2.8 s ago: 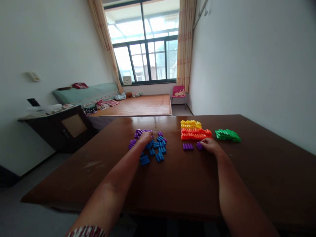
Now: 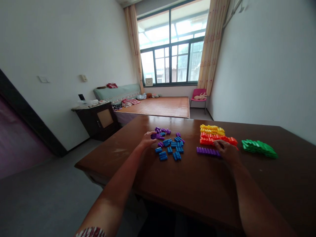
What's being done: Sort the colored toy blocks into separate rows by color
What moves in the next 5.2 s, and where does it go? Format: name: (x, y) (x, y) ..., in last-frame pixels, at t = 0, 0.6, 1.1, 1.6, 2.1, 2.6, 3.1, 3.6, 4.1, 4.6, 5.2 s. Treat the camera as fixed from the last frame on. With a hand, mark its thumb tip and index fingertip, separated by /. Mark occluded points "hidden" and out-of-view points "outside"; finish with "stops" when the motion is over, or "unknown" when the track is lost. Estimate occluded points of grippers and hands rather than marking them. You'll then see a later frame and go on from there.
purple toy block: (154, 136) (196, 146) (195, 148) (197, 148) (197, 148) (195, 148) (188, 152) (192, 145) (198, 148) (196, 147) (199, 146)
left hand: (156, 140)/(157, 134) (198, 150)/(200, 142) (193, 151)/(198, 144) (195, 152)/(198, 146) (198, 153)/(197, 147) (199, 152)/(197, 147) (190, 142)/(192, 142) (193, 149)/(193, 144) (200, 153)/(201, 144) (197, 153)/(199, 145) (197, 153)/(199, 147)
right hand: (214, 143)/(214, 143) (218, 144)/(220, 144) (230, 150)/(232, 154) (228, 152)/(230, 153) (228, 152)/(229, 153) (229, 153)/(230, 153) (234, 147)/(234, 149) (231, 144)/(230, 144) (229, 150)/(231, 151) (226, 143)/(226, 143) (202, 150)/(200, 141)

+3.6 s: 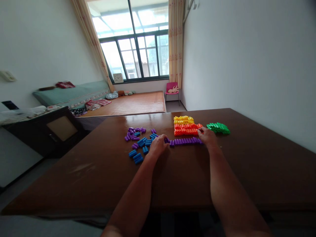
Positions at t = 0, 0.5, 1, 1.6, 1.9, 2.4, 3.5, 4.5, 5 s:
purple toy block: (167, 140) (173, 142) (171, 141) (174, 140) (175, 140) (180, 140) (178, 142) (178, 142) hidden
bunch of purple toy blocks: hidden hidden hidden hidden hidden (130, 134) hidden (124, 138) (177, 138)
left hand: (168, 145)/(168, 139) (175, 146)/(175, 137) (173, 147)/(173, 138) (173, 147)/(173, 140) (175, 144)/(174, 139) (179, 145)/(179, 139) (136, 132)/(137, 130) (124, 139)/(121, 140) (176, 140)/(179, 137)
right hand: (199, 131)/(198, 132) (198, 137)/(200, 138) (195, 132)/(196, 131) (176, 143)/(174, 135) (180, 141)/(181, 135) (185, 137)/(184, 134) (197, 131)/(197, 130) (194, 132)/(193, 130) (181, 141)/(176, 136)

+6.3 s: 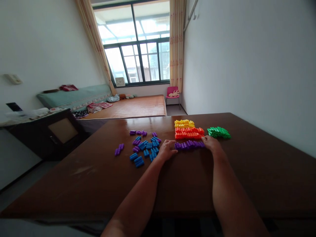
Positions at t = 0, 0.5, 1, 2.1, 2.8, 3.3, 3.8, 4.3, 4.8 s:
bunch of purple toy blocks: (141, 133) (141, 133) (141, 133) (141, 133) (141, 133) (142, 133) (140, 136) (138, 138) (181, 138)
purple toy block: (118, 151) (118, 151) (118, 151) (124, 146) (122, 145) stops
left hand: (176, 152)/(176, 143) (182, 151)/(180, 141) (187, 150)/(182, 140) (127, 148)/(127, 143) (134, 138)/(132, 135) (141, 136)/(143, 135) (143, 137)/(145, 133) (140, 137)/(140, 136) (180, 140)/(181, 137)
right hand: (202, 138)/(203, 140) (203, 138)/(204, 141) (202, 139)/(203, 141) (200, 136)/(200, 135) (198, 134)/(198, 133) (197, 134)/(196, 133) (194, 135)/(193, 133) (191, 136)/(190, 135) (180, 143)/(178, 133)

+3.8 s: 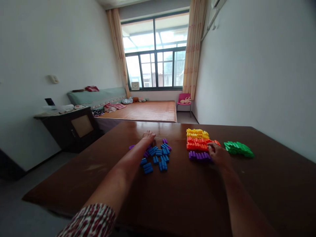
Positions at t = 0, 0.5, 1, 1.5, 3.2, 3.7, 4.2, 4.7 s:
bunch of purple toy blocks: (151, 140) (149, 142) (195, 149) (195, 149) (205, 152) (197, 153) hidden hidden
left hand: (153, 141)/(156, 138) (151, 141)/(151, 140) (195, 151)/(195, 148) (196, 154)/(194, 147) (208, 161)/(201, 151) (181, 146)/(179, 142) (143, 145)/(144, 144) (146, 150)/(148, 146)
right hand: (210, 147)/(209, 145) (206, 147)/(205, 146) (195, 154)/(193, 143) (217, 156)/(215, 150) (214, 158)/(211, 150) (219, 146)/(217, 142) (203, 149)/(199, 146) (199, 151)/(196, 149)

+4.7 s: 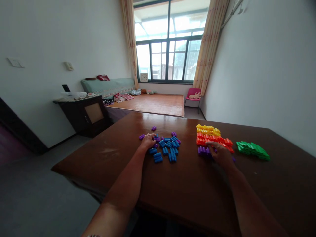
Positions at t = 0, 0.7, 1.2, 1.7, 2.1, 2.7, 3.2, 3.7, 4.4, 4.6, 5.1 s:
purple toy block: (156, 145) (154, 146) (153, 147) (154, 147) (154, 146) (211, 165) (209, 163) (217, 170) (215, 170) (215, 169) (213, 165)
purple toy block: (157, 139) (154, 139) (153, 139) (152, 140) (151, 141) (201, 158) (196, 162) (201, 164) (203, 167) (204, 163) (207, 163)
left hand: (155, 141)/(156, 137) (156, 142)/(157, 136) (153, 146)/(156, 144) (154, 150)/(157, 147) (155, 146)/(153, 143) (209, 164)/(205, 158) (192, 167)/(203, 162) (201, 171)/(200, 160) (205, 162)/(201, 165) (203, 158)/(200, 156) (205, 169)/(209, 163)
right hand: (209, 146)/(206, 144) (208, 147)/(205, 145) (211, 145)/(208, 142) (211, 146)/(209, 142) (218, 142)/(215, 139) (226, 140)/(222, 137) (209, 155)/(207, 154) (216, 172)/(218, 167) (216, 175)/(216, 166) (217, 173)/(217, 164) (218, 169)/(217, 161)

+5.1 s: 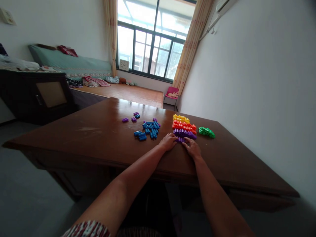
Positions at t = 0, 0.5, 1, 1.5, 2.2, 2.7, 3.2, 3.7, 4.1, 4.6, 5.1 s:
purple toy block: (134, 119) (134, 119) (134, 121) (131, 122) (171, 133) (176, 137) (177, 138) (177, 138) hidden hidden hidden
purple toy block: (155, 120) (155, 121) (154, 121) (158, 118) (191, 143) (187, 140) (187, 141) (187, 141) hidden hidden hidden
purple toy block: (159, 124) (159, 124) (159, 124) (159, 124) (159, 124) (159, 124) (159, 124) (159, 124) (159, 124) (158, 124) (184, 127)
left hand: (177, 143)/(180, 139) (152, 121)/(154, 118) (131, 123)/(135, 120) (132, 124)/(133, 123) (172, 135)/(174, 133) (179, 140)/(180, 137) (176, 135)/(178, 133) (128, 123)/(128, 121) (128, 125)/(131, 124) (129, 125)/(131, 124) (127, 121)/(128, 119)
right hand: (185, 143)/(185, 139) (189, 142)/(189, 139) (155, 120)/(155, 118) (156, 119)/(157, 116) (190, 145)/(189, 140) (189, 142)/(185, 139) (193, 142)/(191, 139) unknown

